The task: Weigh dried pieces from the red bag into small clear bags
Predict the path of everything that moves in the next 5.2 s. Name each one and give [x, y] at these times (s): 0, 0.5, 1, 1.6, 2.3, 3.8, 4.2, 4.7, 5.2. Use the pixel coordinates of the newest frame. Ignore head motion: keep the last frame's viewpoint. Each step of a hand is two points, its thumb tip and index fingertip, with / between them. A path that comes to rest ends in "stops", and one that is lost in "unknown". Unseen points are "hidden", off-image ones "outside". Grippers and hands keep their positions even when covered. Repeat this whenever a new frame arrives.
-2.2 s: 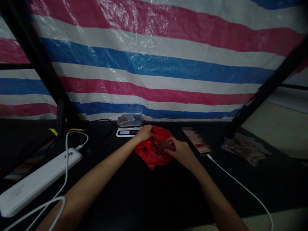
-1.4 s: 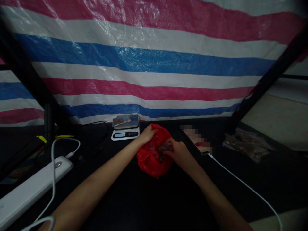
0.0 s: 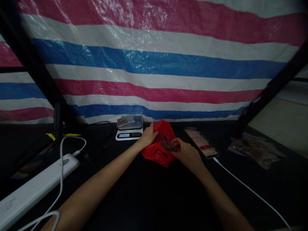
red plastic bag: [158, 145] [160, 145] [160, 149] [163, 146] [159, 143] [167, 165] stops
small clear plastic cup: [173, 147] [173, 146] [173, 148] [173, 148] [174, 142] [181, 130] [177, 132] [172, 139] [166, 139]
small clear bag of dried pieces: [128, 121] [128, 121] [128, 121] [128, 121] [128, 121] [160, 132] [163, 137] [161, 144] [127, 112]
left hand: [157, 131]/[158, 126] [163, 142]/[160, 131] [157, 145]/[157, 137] [168, 143]/[165, 142] [161, 139]/[162, 132] [165, 137]/[172, 130] [171, 146]/[174, 140] [171, 154]/[171, 150] [138, 115]/[134, 109]
right hand: [171, 151]/[172, 144] [175, 148]/[173, 146] [178, 152]/[176, 147] [174, 152]/[173, 147] [171, 144]/[172, 138] [179, 134]/[181, 124] [179, 138]/[176, 129] [178, 147]/[167, 140] [173, 144]/[167, 136]

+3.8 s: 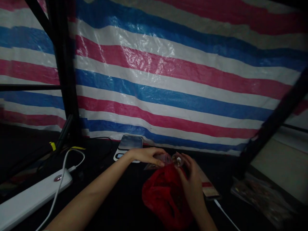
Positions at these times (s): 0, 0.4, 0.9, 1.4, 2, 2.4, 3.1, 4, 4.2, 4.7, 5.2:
red plastic bag: [165, 195] [165, 195] [165, 195] [165, 195] [173, 202] [167, 198] [154, 173] [159, 183] [157, 188] stops
small clear plastic cup: [180, 161] [176, 163] [171, 170] [165, 169] [194, 165] [171, 169] [158, 189] [170, 178] [168, 177] [170, 174] [172, 174]
small clear bag of dried pieces: [160, 161] [162, 166] [160, 174] [131, 133] [131, 143] stops
left hand: [165, 167]/[171, 160] [170, 179]/[173, 171] [169, 188]/[170, 183] [140, 137]/[137, 131] [175, 193]/[183, 170] [161, 158]/[161, 160] [153, 139]/[151, 137] [156, 162]/[157, 156] [156, 177]/[151, 168] [156, 168]/[158, 164] [153, 188]/[148, 177]
right hand: [178, 166]/[181, 155] [178, 170]/[176, 159] [176, 180]/[166, 171] [172, 177]/[166, 166] [190, 165]/[197, 156] [171, 173]/[170, 162] [160, 193]/[155, 184] [171, 182]/[171, 174] [173, 182]/[171, 174] [177, 177]/[171, 171] [177, 177]/[170, 170]

